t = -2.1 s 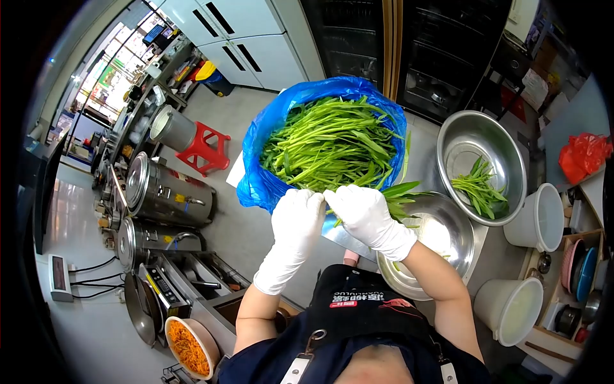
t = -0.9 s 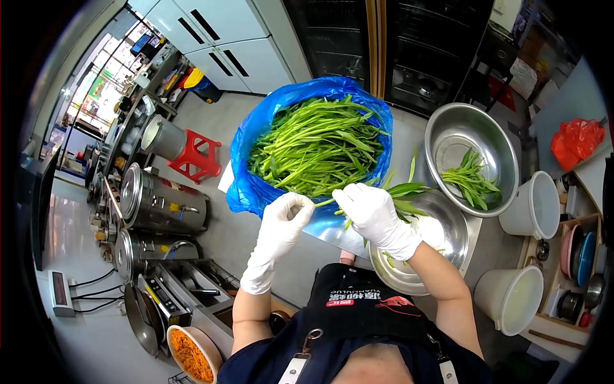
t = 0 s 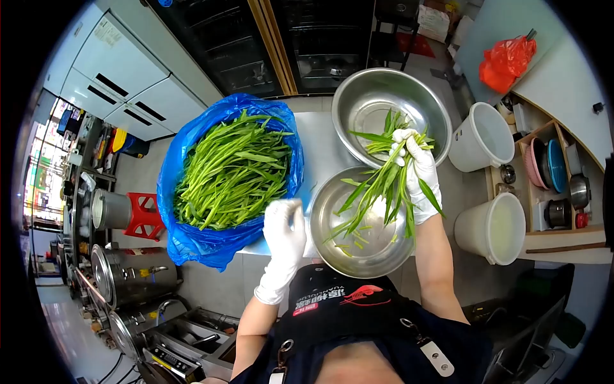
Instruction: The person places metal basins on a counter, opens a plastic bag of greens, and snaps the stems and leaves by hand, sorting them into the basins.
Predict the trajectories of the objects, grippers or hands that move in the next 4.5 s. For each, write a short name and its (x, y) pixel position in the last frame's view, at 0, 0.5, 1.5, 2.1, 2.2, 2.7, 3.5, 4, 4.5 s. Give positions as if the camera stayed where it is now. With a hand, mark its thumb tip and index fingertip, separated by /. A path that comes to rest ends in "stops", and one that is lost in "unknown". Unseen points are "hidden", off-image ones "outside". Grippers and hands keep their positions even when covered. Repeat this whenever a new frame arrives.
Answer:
bunch of leafy greens: (389, 180) (361, 197) (320, 229) (316, 235) (312, 237) (286, 208) (327, 219) (299, 188) (297, 229)
leafy green stalk: hidden hidden hidden hidden (222, 213) (231, 224) (228, 218) (225, 240) (247, 223)
left hand: (298, 207)/(298, 205) (340, 212)/(343, 210) (310, 202)/(308, 197) (202, 225)/(200, 221) (201, 223)/(203, 224) (228, 231)/(228, 229) (207, 240)/(206, 237) (196, 265)/(196, 259) (219, 242)/(223, 242)
right hand: (410, 137)/(405, 136) (367, 155)/(360, 160) (312, 187)/(309, 190) (289, 203)/(291, 197) (283, 204)/(282, 198) (239, 230)/(231, 222) (305, 185)/(303, 182) (257, 227)/(242, 216) (269, 201)/(266, 199)

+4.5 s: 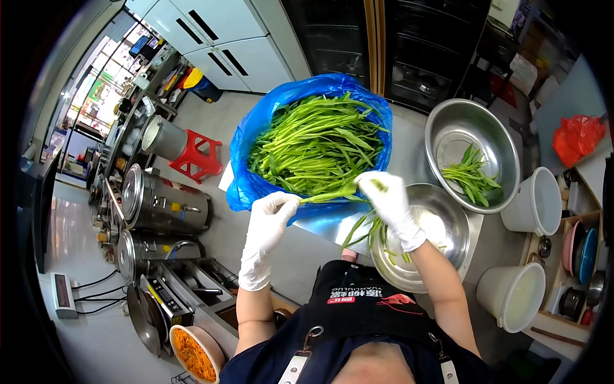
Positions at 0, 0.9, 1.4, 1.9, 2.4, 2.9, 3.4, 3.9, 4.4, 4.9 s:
bunch of leafy greens: (377, 219) (411, 230) (458, 230) (419, 220) (420, 219) (435, 183) (474, 214) (439, 231) (393, 214) (408, 168)
leafy green stalk: hidden hidden hidden (297, 128) (291, 121) (387, 173) hidden hidden hidden hidden
leafy green stalk: hidden hidden hidden hidden hidden hidden hidden (313, 139) (333, 141) (333, 155)
left hand: (297, 203)/(299, 205) (392, 220)/(398, 221) (279, 142)/(278, 141) (277, 137)/(273, 134) (253, 145)/(258, 145) (340, 195)/(345, 197) (373, 223)/(372, 212) (285, 142)/(289, 140) (295, 149)/(294, 145) (309, 162)/(312, 151)
right hand: (361, 184)/(358, 180) (422, 204)/(420, 200) (486, 197)/(479, 199) (442, 176)/(432, 183) (418, 181)/(419, 174) (375, 198)/(367, 176) (482, 181)/(478, 178) (444, 195)/(437, 197) (370, 171)/(370, 161) (356, 159)/(350, 152)

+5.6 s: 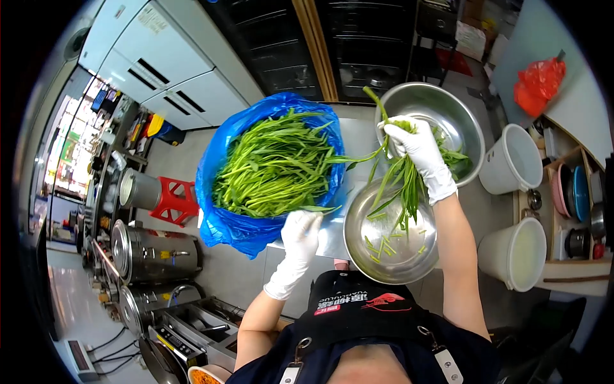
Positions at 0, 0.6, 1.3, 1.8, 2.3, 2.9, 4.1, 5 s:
bunch of leafy greens: (405, 175) (413, 196) (396, 196) (402, 195) (371, 230) (420, 213) (366, 207) (424, 201)
leafy green stalk: (384, 130) (356, 163) (347, 165) (361, 184) hidden hidden hidden hidden
left hand: (320, 219)/(318, 216) (328, 175)/(334, 161) (313, 181)/(312, 178) (326, 197)/(327, 198) (359, 206)/(366, 210) (229, 180)/(228, 174) (294, 211)/(291, 209) (353, 198)/(357, 202)
right hand: (386, 128)/(381, 129) (367, 171)/(365, 168) (373, 175)/(371, 164) (394, 161)/(393, 157) (371, 196)/(370, 192) (439, 172)/(434, 173) (363, 162)/(361, 163) (373, 181)/(371, 180)

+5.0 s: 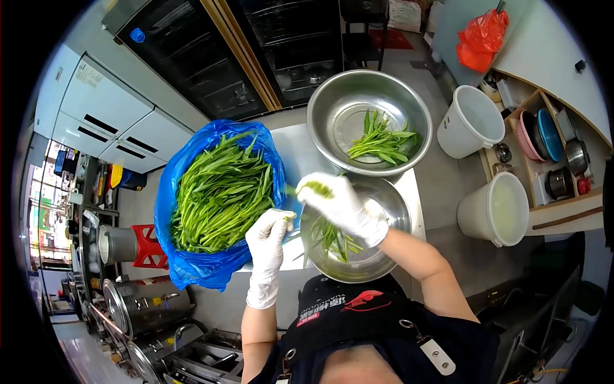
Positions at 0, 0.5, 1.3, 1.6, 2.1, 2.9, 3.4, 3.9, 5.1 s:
bunch of leafy greens: (328, 219) (398, 118) (372, 138) stops
bunch of leafy greens: hidden hidden hidden hidden (214, 232) (240, 210) (248, 201) (259, 229) (350, 200)
left hand: (286, 217)/(292, 219) (352, 248)/(352, 228) (221, 259)/(217, 257) (203, 243)/(203, 239) (210, 248)/(207, 242) (214, 243)/(216, 237) (219, 235)/(226, 232) (243, 228)/(246, 225) (298, 224)/(294, 216)
right hand: (301, 195)/(300, 194) (377, 108)/(369, 107) (323, 147)/(317, 131) (270, 212)/(265, 202) (226, 232)/(219, 227) (277, 159)/(273, 161) (283, 172)/(275, 169) (260, 224)/(259, 229) (355, 141)/(346, 144)

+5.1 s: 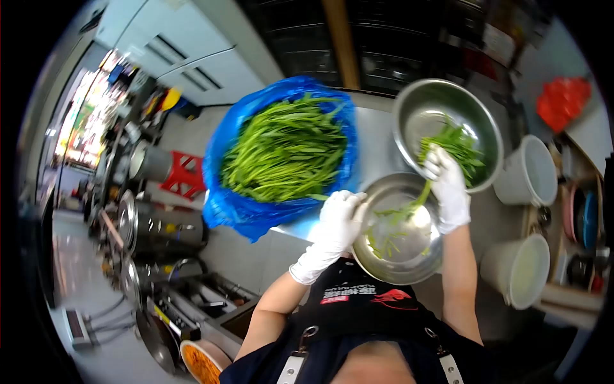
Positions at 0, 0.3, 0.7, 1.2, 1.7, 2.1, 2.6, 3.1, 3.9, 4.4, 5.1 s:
bunch of leafy greens: (414, 202) (412, 214) (392, 224) (394, 225) (383, 215) (377, 175) (402, 192) (397, 202) (380, 210) (379, 212) (367, 170)
leafy green stalk: hidden hidden hidden hidden hidden hidden hidden hidden (267, 135) (275, 128) (314, 145)
left hand: (362, 205)/(362, 197) (248, 181)/(246, 178) (238, 151)/(238, 151) (237, 155)/(236, 152) (239, 185)/(246, 181) (295, 216)/(299, 211) (352, 236)/(358, 228) (233, 149)/(233, 147) (248, 146)/(247, 142) (253, 150)/(252, 145) (299, 186)/(296, 184)
right hand: (439, 148)/(431, 148) (423, 156)/(414, 159) (396, 166)/(389, 171) (397, 169)/(391, 176) (369, 174)/(364, 172) (312, 214)/(300, 195) (401, 172)/(395, 172) (413, 175)/(407, 181) (388, 182)/(383, 187) (367, 184)/(367, 186) (308, 191)/(303, 174)

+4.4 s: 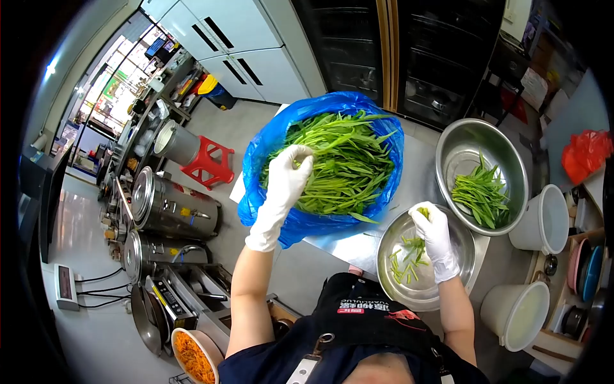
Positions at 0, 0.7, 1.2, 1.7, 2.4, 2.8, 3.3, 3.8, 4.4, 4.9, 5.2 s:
bunch of leafy greens: (417, 242) (418, 201) (370, 210) (400, 204) (439, 206) (435, 215) (486, 213) (441, 232) (429, 241) (411, 217) (415, 202)
leafy green stalk: (336, 142) (372, 167) (359, 171) (370, 179) (387, 184) (384, 211) hidden hidden hidden hidden hidden
leafy green stalk: hidden hidden hidden hidden hidden hidden hidden (309, 145) (317, 137) (367, 187) (381, 194)
left hand: (310, 159)/(309, 153) (350, 204)/(347, 201) (352, 207)/(348, 207) (350, 205)/(349, 191) (344, 201)/(344, 204) (371, 209)/(369, 219) (393, 235)/(393, 220) (288, 158)/(285, 157) (269, 175)/(266, 170) (320, 207)/(321, 204) (333, 217)/(338, 213)
right hand: (412, 214)/(411, 215) (358, 210)/(358, 194) (357, 205)/(356, 205) (399, 184)/(395, 184) (390, 210)/(387, 193) (394, 217)/(392, 208) (517, 192)/(511, 188) (471, 196)/(462, 200) (443, 196)/(437, 197) (379, 216)/(381, 208) (353, 226)/(349, 208)

